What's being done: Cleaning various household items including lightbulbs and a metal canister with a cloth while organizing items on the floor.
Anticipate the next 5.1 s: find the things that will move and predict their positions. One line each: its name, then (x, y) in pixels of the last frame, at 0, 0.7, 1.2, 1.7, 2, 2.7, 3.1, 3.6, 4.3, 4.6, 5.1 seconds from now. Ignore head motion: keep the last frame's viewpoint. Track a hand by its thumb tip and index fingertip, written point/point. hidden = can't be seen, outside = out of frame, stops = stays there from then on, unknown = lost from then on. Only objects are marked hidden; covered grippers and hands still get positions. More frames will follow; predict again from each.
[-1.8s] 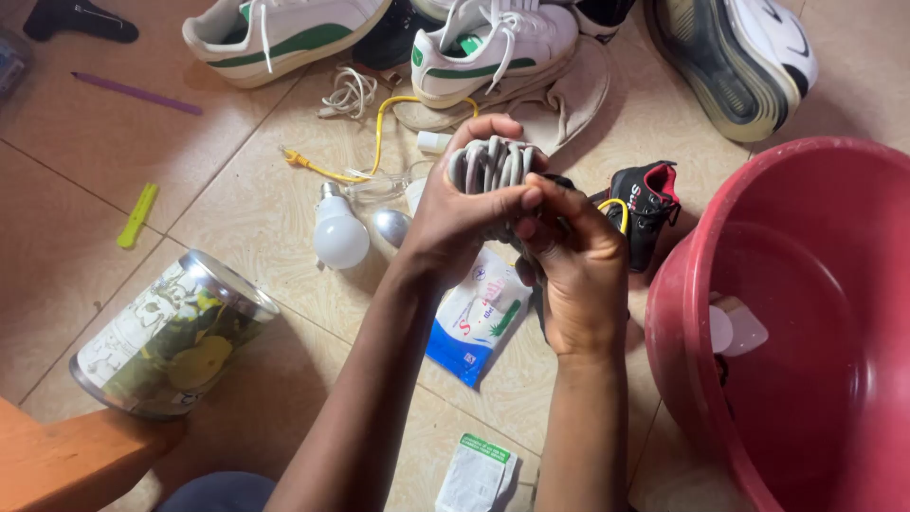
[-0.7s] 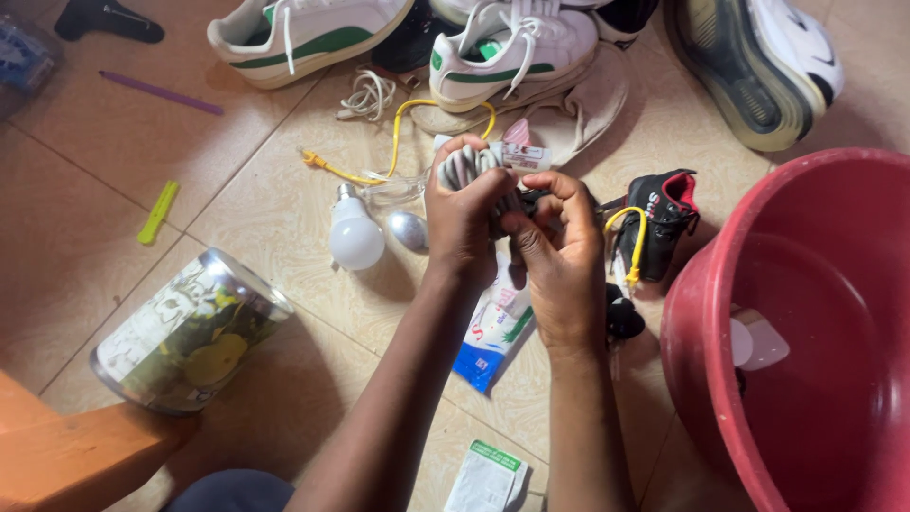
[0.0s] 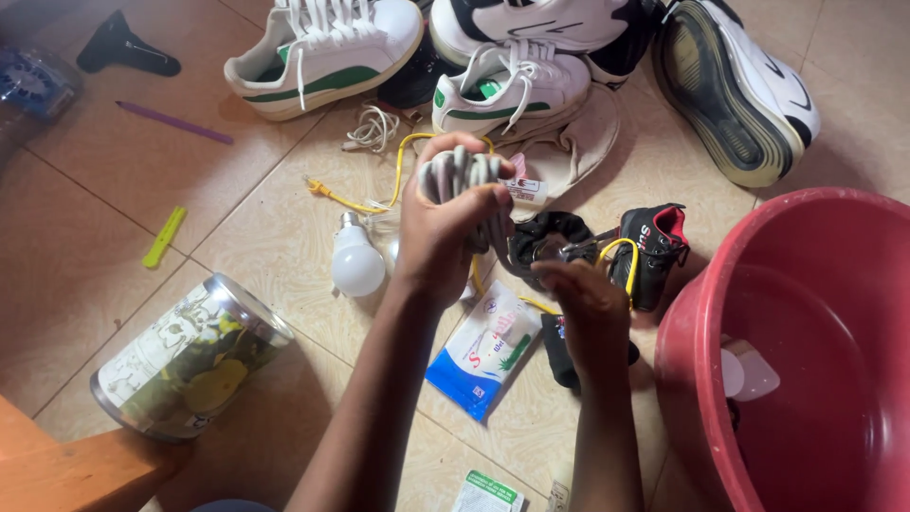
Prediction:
grey cable: (464, 179) (533, 220) (532, 229) (507, 209) (502, 200) (532, 226) (617, 280) (869, 371) (801, 354) stops
left hand: (497, 192)/(475, 145) (561, 259)/(551, 206) (559, 272)/(554, 221) (536, 228)/(518, 187) (528, 221)/(508, 175) (477, 180)/(528, 176) (566, 217)/(564, 175) (812, 287)/(835, 290) (770, 321)/(755, 285) (772, 320)/(752, 269) (446, 255)/(450, 222)
right hand: (549, 278)/(539, 269) (583, 229)/(587, 210) (576, 233)/(582, 211) (571, 247)/(559, 195) (557, 253)/(561, 209) (503, 240)/(541, 199) (588, 299)/(633, 256) (859, 379)/(891, 366) (850, 482)/(852, 475) (897, 476)/(902, 469) (660, 336)/(658, 314)

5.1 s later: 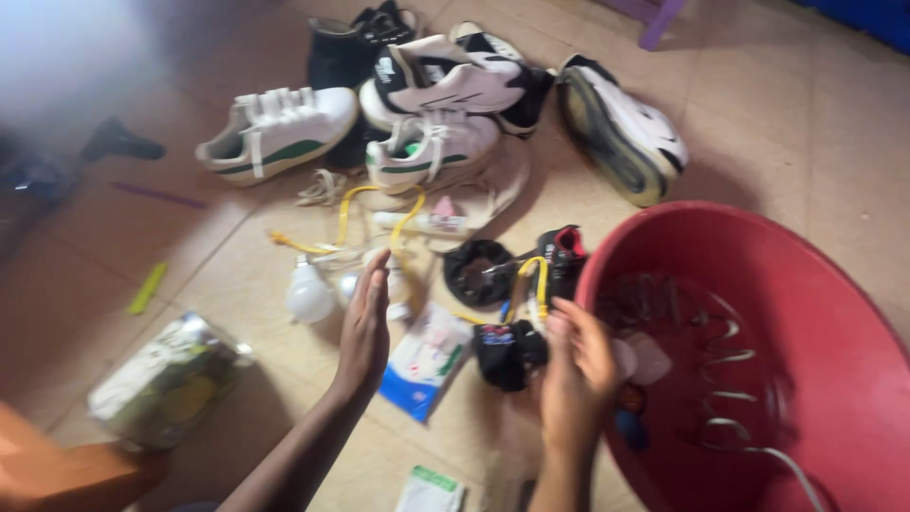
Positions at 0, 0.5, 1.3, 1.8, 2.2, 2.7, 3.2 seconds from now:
small translucent white bottle: (400, 284) (400, 284) (371, 260) (381, 273) (399, 262) (386, 271) (424, 263)
left hand: (381, 278)/(388, 252) (304, 216)/(342, 199) (321, 228)/(357, 221) (271, 262)/(306, 249) (305, 222)/(329, 210) (318, 219)/(333, 209) (312, 232)/(316, 217)
right hand: (557, 322)/(558, 305) (423, 283)/(438, 266) (372, 285)/(398, 255) (381, 298)/(409, 270) (398, 293)/(427, 265) (391, 297)/(419, 272) (441, 289)/(457, 270)

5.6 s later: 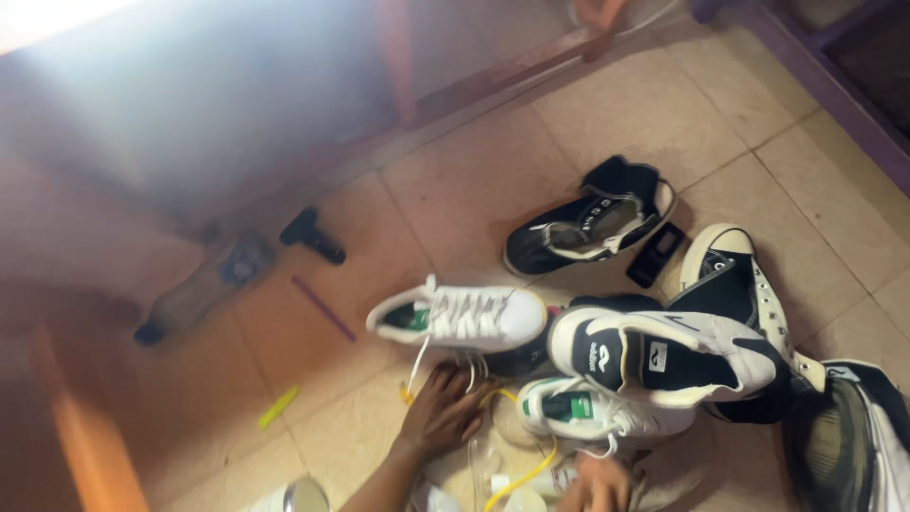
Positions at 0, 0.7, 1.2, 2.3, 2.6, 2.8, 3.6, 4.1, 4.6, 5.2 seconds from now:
white sneaker with green stripe: (603, 412) (535, 481) outside outside outside outside outside outside outside outside
thin white cable bundle: (473, 371) (443, 388) (436, 395) (434, 500) outside outside hidden hidden hidden hidden
left hand: (480, 418)/(494, 377) (473, 410)/(477, 386) (466, 391)/(463, 381) (458, 471)/(465, 450) (464, 496)/(481, 460) (442, 507)/(458, 462) outside outside outside outside/(425, 508)
right hand: (577, 456)/(600, 444) (578, 402)/(577, 397) outside outside outside outside outside outside outside outside

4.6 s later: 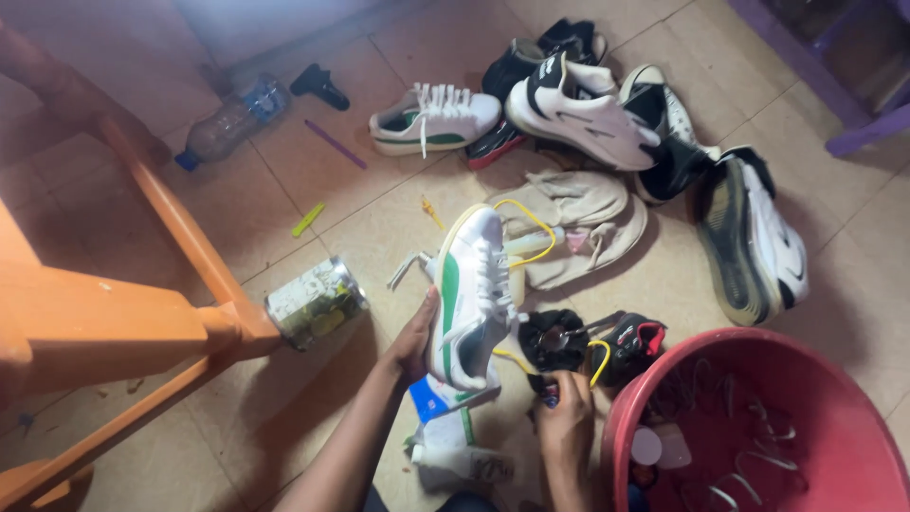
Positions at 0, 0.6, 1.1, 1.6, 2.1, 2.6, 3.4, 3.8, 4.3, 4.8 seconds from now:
white sneaker with green stripe: (471, 302) (473, 266) (525, 244) (546, 285) (547, 288) (557, 292) (543, 295) (536, 308) (563, 294) (535, 324)
black sock with colorful patch: (549, 394) (526, 360) (534, 322) (549, 353) (554, 343) (575, 339) (535, 352) (521, 357) (558, 352) (654, 263)
left hand: (433, 292)/(471, 297) (469, 288)/(466, 269) (513, 259)/(516, 250) (504, 276)/(539, 275) (510, 277)/(533, 278) (507, 282)/(539, 285) (499, 279)/(521, 266) (487, 288)/(516, 282) (523, 315)/(534, 283) (485, 336)/(502, 333)
right hand: (545, 399)/(550, 381) (514, 350)/(530, 330) (539, 333)/(562, 329) (563, 346)/(575, 339) (554, 346)/(569, 336) (556, 353)/(569, 343) (537, 348)/(556, 336) (542, 353)/(560, 336) (553, 355)/(569, 336) (635, 274)/(648, 261)

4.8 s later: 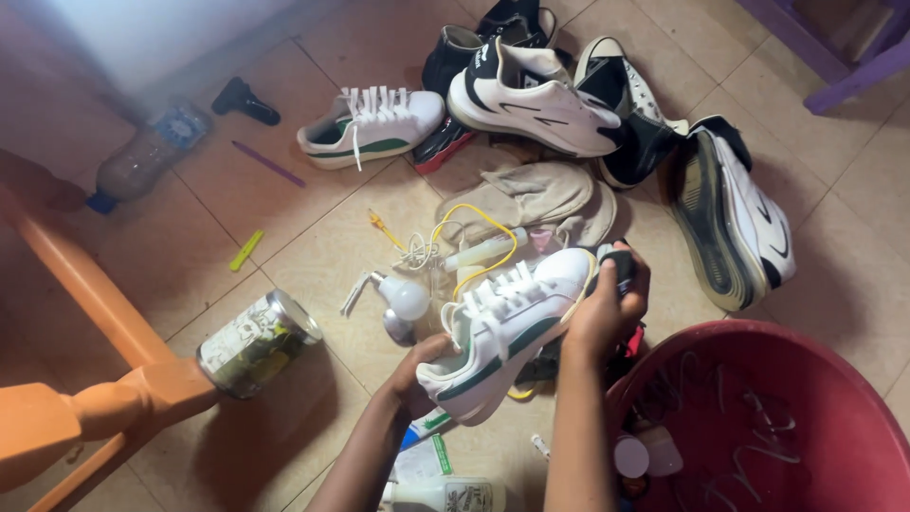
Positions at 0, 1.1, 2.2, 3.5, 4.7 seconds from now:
white sneaker with green stripe: (506, 331) (500, 314) (480, 284) (538, 322) (575, 344)
black sock with colorful patch: (617, 269) (502, 371) (490, 414) stops
left hand: (455, 348)/(475, 341) (454, 327)/(470, 290) (452, 317)/(454, 284) (506, 312)/(514, 313) (474, 338)/(514, 324)
right hand: (607, 267)/(619, 251) (507, 360)/(517, 355) (547, 326)/(542, 323) (570, 353)/(585, 351) (705, 332)/(675, 306)

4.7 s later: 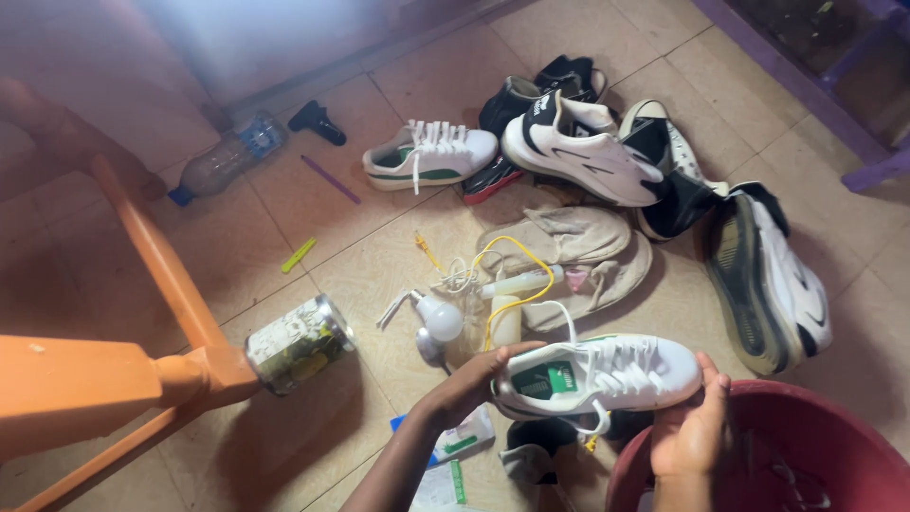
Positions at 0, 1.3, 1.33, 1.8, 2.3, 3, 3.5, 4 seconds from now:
white sneaker with green stripe: (600, 377) (716, 491) (718, 495) outside outside outside outside outside
left hand: (509, 353)/(543, 349) (650, 407)/(677, 416) (655, 411)/(679, 419) (682, 451)/(699, 458) (701, 459)/(703, 453) (711, 437)/(703, 436) (698, 430)/(695, 426) (691, 422)/(690, 423)
right hand: (729, 382)/(700, 353) outside outside outside outside outside outside outside

